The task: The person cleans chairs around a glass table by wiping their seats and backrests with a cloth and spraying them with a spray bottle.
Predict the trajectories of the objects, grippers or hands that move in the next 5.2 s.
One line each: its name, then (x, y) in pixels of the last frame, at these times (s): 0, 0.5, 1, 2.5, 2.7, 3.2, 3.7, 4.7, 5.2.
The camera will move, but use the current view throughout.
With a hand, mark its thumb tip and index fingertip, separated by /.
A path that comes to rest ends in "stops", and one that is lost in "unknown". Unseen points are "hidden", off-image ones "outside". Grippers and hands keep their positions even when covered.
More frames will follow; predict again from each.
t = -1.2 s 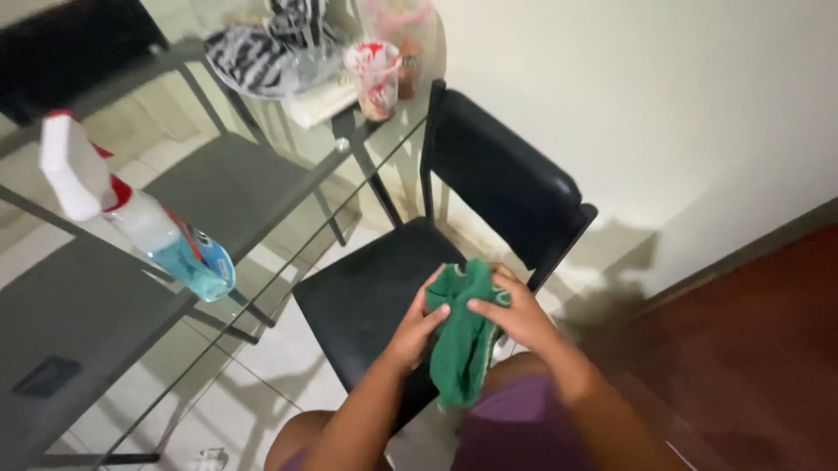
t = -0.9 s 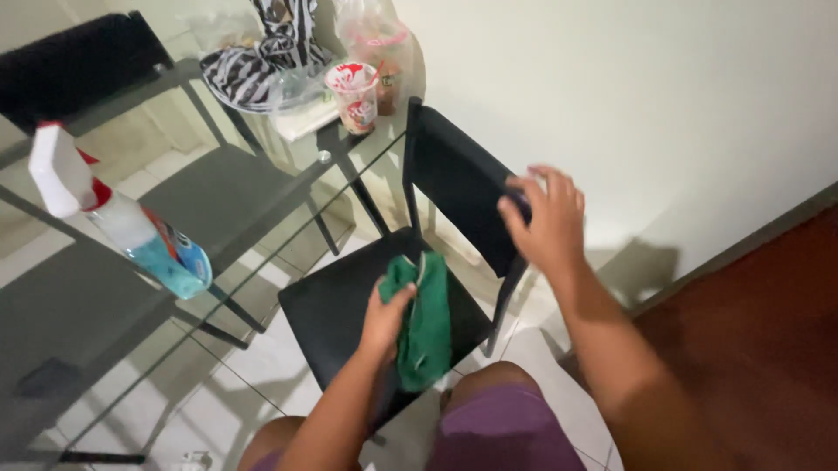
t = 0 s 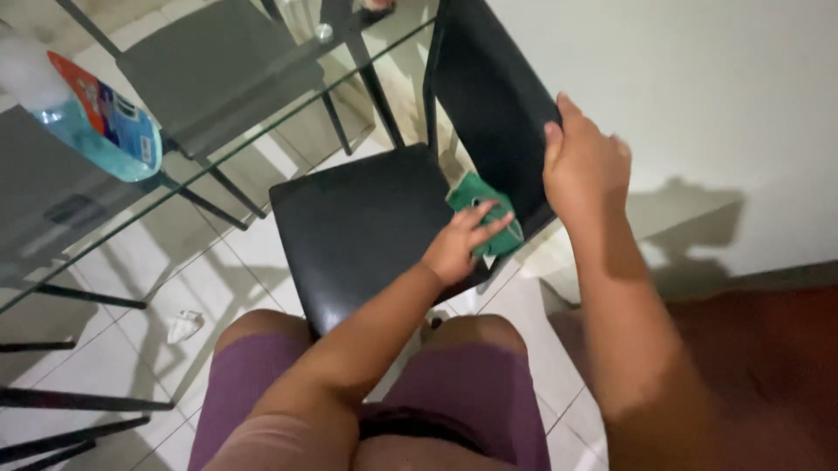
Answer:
green cloth: (484, 215) (492, 115) (453, 201) (464, 193) (490, 107) (457, 79) (488, 170) (498, 214) (528, 118)
left hand: (472, 255)/(509, 213) (529, 179)/(524, 129) (457, 187)/(458, 164) (463, 189)/(452, 166) (512, 139)/(485, 102) (452, 46)/(437, 44) (477, 141)/(462, 147) (506, 255)/(510, 206) (539, 172)/(536, 127)
right hand: (554, 129)/(563, 100) (544, 127)/(559, 116) (525, 140)/(563, 105) (539, 128)/(559, 98) (546, 131)/(561, 101) (550, 139)/(559, 101) (545, 136)/(558, 97) (561, 123)/(559, 95) (531, 134)/(554, 96)

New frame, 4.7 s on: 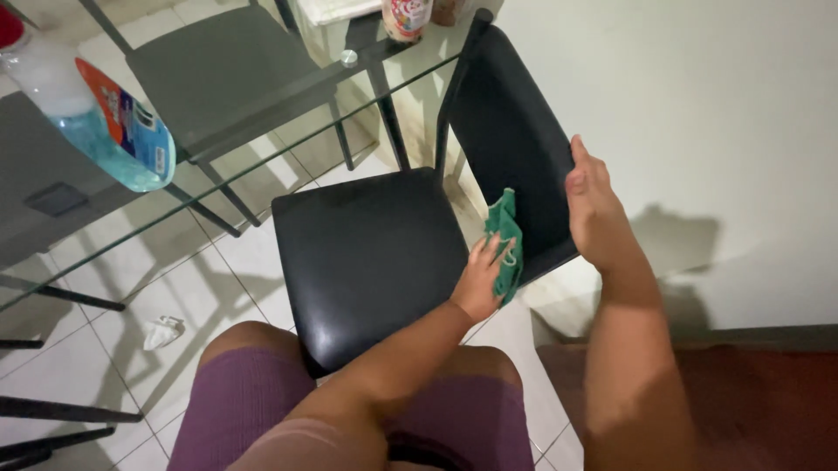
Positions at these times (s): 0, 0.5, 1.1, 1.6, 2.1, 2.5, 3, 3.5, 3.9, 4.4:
green cloth: (504, 246) (547, 159) (536, 102) (463, 153) (515, 46) (454, 114) (476, 196) (509, 278) (315, 240) (244, 279)
spray bottle of blue cleaner: (85, 107) (85, 107) (85, 107) (85, 107) (85, 107) (85, 107) (85, 107) (85, 107) (85, 107) (111, 86)
left hand: (508, 287)/(517, 240) (553, 212)/(555, 169) (531, 158)/(534, 119) (467, 138)/(452, 109) (513, 83)/(516, 41) (465, 126)/(452, 115) (481, 170)/(474, 172) (521, 266)/(521, 243) (317, 221)/(328, 218) (244, 262)/(250, 254)
right hand: (583, 172)/(579, 141) (552, 178)/(574, 142) (531, 203)/(573, 138) (522, 208)/(575, 138) (529, 214)/(572, 144) (518, 216)/(571, 140) (540, 181)/(574, 138) (542, 174)/(573, 131) (329, 176)/(347, 85) (53, 40)/outside

